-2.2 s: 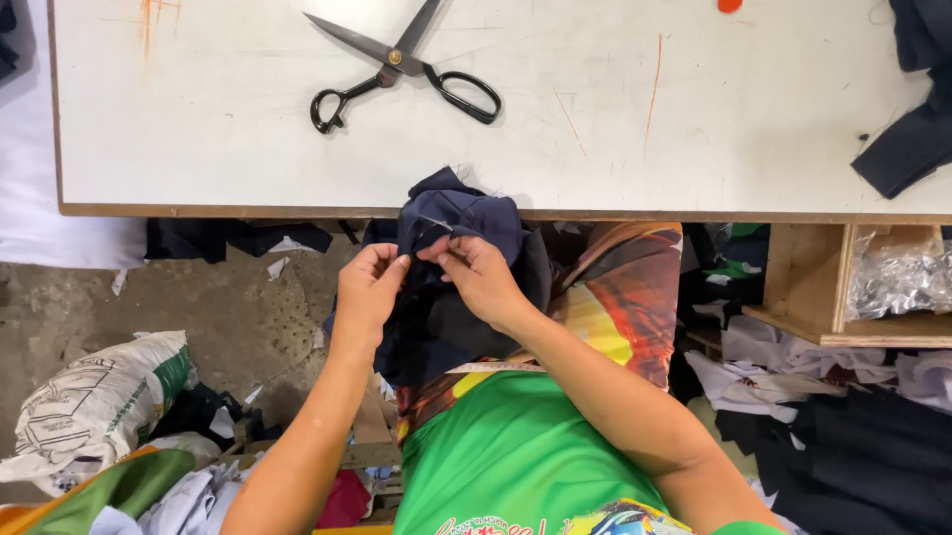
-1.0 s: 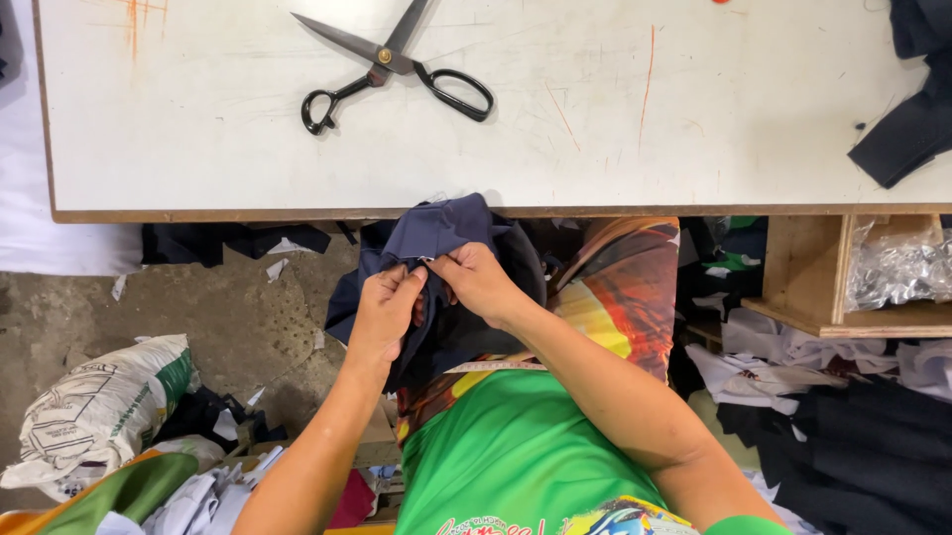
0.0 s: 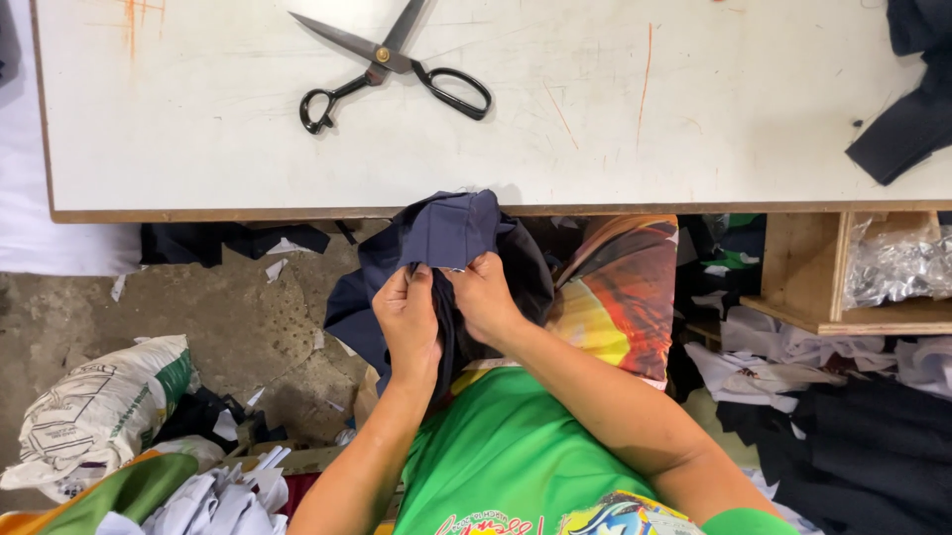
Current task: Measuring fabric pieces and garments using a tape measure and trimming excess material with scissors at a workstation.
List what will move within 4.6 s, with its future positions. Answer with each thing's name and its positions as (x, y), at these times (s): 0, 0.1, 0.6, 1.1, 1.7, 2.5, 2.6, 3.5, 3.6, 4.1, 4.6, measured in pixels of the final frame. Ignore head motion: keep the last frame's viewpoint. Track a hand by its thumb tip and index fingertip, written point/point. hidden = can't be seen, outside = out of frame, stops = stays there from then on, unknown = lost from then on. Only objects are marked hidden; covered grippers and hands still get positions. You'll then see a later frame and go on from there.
navy blue garment: (442, 275) (441, 275) (443, 270) (442, 287) (351, 379) (396, 292) (395, 288) (413, 288) (410, 287) (417, 289) (470, 285)
left hand: (422, 269)/(422, 301) (431, 273)/(430, 309) (432, 267)/(436, 292) (411, 320)/(425, 292) (387, 264)/(364, 253) (451, 252)/(456, 259) (448, 259)/(456, 270) (431, 260)/(430, 271) (429, 261)/(431, 270) (426, 268)/(427, 256) (419, 74)/(386, 31)
right hand: (438, 264)/(429, 260) (442, 262)/(442, 271) (457, 251)/(460, 256) (521, 346)/(510, 341) (435, 385)/(454, 360) (476, 237)/(465, 229) (464, 264)/(459, 233) (467, 266)/(467, 258) (465, 268)/(461, 256) (480, 276)/(477, 269) (594, 308)/(604, 315)

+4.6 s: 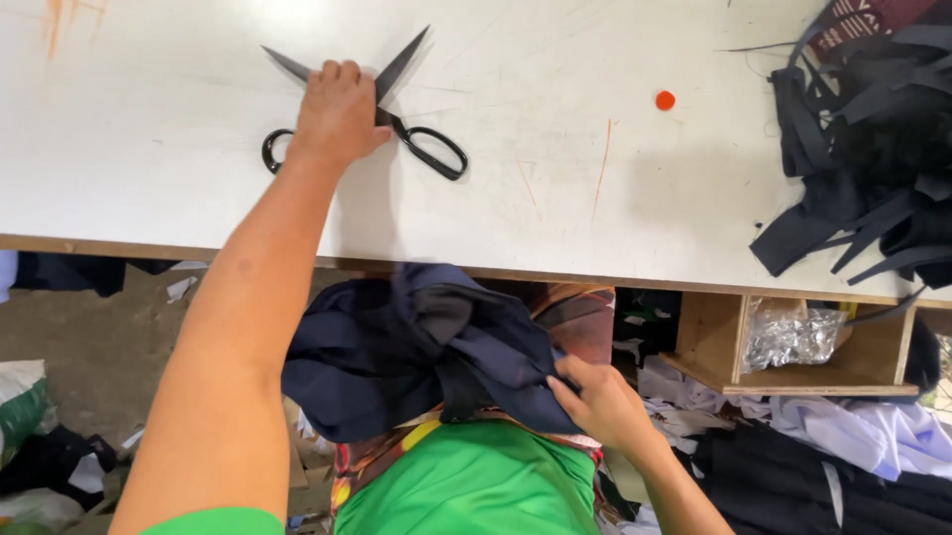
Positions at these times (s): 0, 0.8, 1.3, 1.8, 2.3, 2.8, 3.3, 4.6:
navy blue garment: (431, 351) (419, 339) (615, 194) (586, 286) (620, 263) (596, 241) (609, 250) (621, 278)
black-handled tailor's scissors: (361, 111) (152, 238) outside outside (549, 389) (569, 380) (596, 387) (604, 357)
left hand: (393, 132)/(363, 85) (96, 195)/(152, 114) outside outside/(187, 409) (553, 346)/(572, 302) (565, 350)/(583, 312) (574, 344)/(598, 302) (583, 329)/(597, 306)
right hand: (553, 382)/(561, 388) (534, 335)/(537, 328) outside (585, 292)/(585, 305) (578, 302)/(580, 303) (607, 318)/(601, 327) (623, 325)/(620, 329) (612, 382)/(617, 361)

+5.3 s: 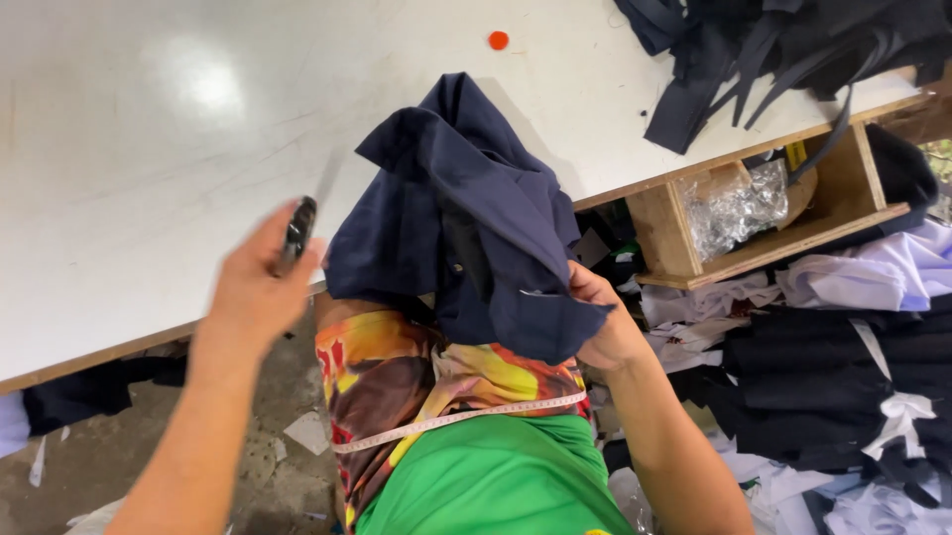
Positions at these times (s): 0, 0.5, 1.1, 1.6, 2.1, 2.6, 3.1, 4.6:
navy blue garment: (464, 223) (483, 234) (458, 219) (445, 230) (446, 233) (445, 226) (446, 258) (437, 266)
black-handled tailor's scissors: (297, 241) (212, 231) (197, 227) stops
left hand: (314, 252)/(307, 211) (232, 229)/(190, 181) (447, 344)/(448, 301) (380, 299)/(392, 282) (365, 299)/(376, 274) (395, 321)/(408, 307) (459, 295)/(467, 263) (478, 347)/(468, 341)
right hand: (554, 293)/(544, 276) (591, 318)/(566, 287) (490, 350)/(498, 336) (448, 364)/(444, 323) (469, 298)/(467, 305) (424, 359)/(454, 293) (527, 309)/(515, 329) (515, 343)/(508, 345)

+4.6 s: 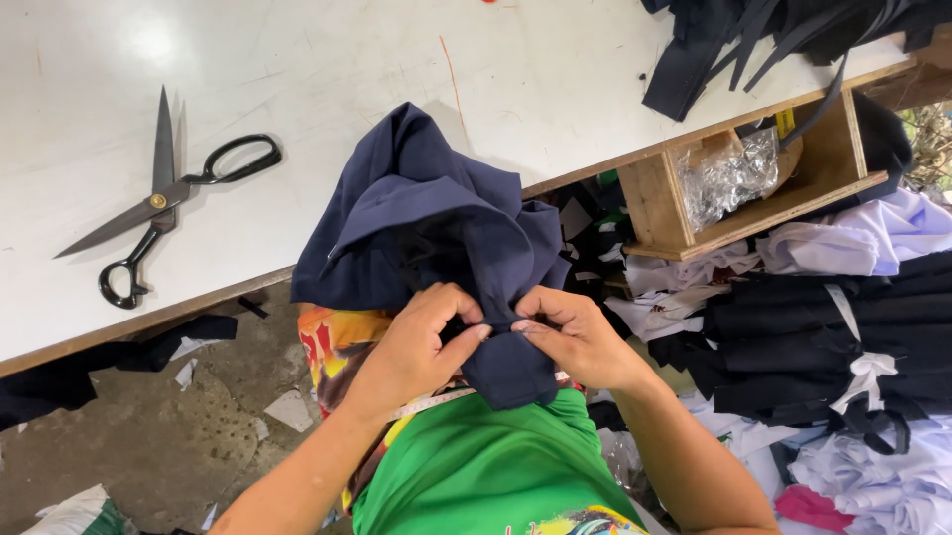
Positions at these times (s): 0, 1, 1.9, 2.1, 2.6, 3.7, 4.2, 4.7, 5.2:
navy blue garment: (439, 245) (430, 251) (425, 256) (429, 257) (430, 270) (405, 254) (229, 294) (334, 279) (324, 271)
left hand: (487, 332)/(475, 325) (498, 325)/(482, 339) (506, 338)/(483, 347) (498, 327)/(479, 350) (482, 339)/(461, 377) (328, 257)/(340, 189) outside (295, 318)/(253, 254) (375, 289)/(352, 330)
right hand: (521, 326)/(514, 328) (510, 325)/(510, 336) (504, 325)/(507, 345) (498, 320)/(508, 345) (499, 330)/(519, 362) (516, 327)/(502, 295) (460, 308)/(429, 266) (441, 243)/(422, 213) (450, 258)/(431, 222)

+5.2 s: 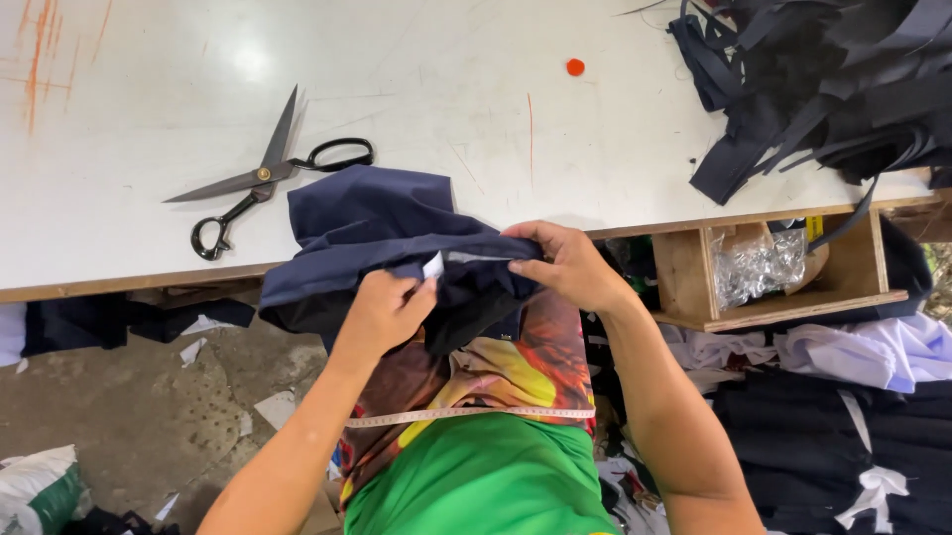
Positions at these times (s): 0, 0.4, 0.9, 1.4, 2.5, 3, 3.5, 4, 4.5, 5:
left hand: (437, 282)/(407, 314) (432, 293)/(414, 322) (381, 299)/(376, 327) (414, 325)/(418, 326) (364, 314)/(393, 267) (390, 277)/(381, 293) (376, 296)/(377, 278) (334, 308)/(330, 298) (358, 301)/(353, 303) (358, 305)/(359, 313)
right hand: (511, 266)/(500, 234) (482, 284)/(468, 245) (480, 232)/(480, 204) (418, 322)/(411, 263) (437, 278)/(429, 283) (434, 294)/(421, 264) (420, 304)/(420, 238) (442, 259)/(433, 242) (433, 240)/(424, 228) (434, 291)/(428, 283)

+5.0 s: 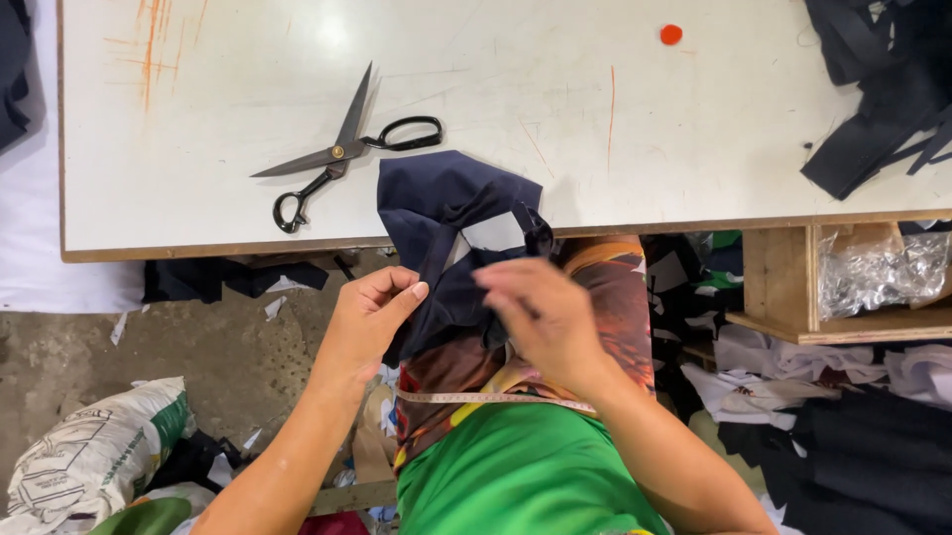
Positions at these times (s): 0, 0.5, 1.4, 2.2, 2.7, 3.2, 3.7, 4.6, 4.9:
navy blue garment: (454, 250) (460, 243) (448, 263) (584, 252) (583, 242) (587, 232) (584, 226) (549, 216) (551, 220)
black-handled tailor's scissors: (338, 153) (338, 153) (338, 153) (338, 153) (340, 152) (346, 169) (537, 247) (591, 266) (572, 269)
left hand: (421, 289)/(421, 297) (422, 289)/(425, 303) (474, 322)/(447, 283) (428, 158)/(415, 150) (365, 145)/(347, 140) (343, 138)/(340, 152) (532, 251)/(534, 178) (613, 261)/(616, 219) (593, 268)/(603, 230)
right hand: (497, 283)/(491, 275) (459, 286)/(448, 271) (490, 264)/(487, 263) (695, 318)/(716, 293) (705, 313)/(721, 295) (730, 278)/(730, 266) (667, 221)/(663, 229) (634, 234)/(651, 217) (645, 231)/(669, 219)

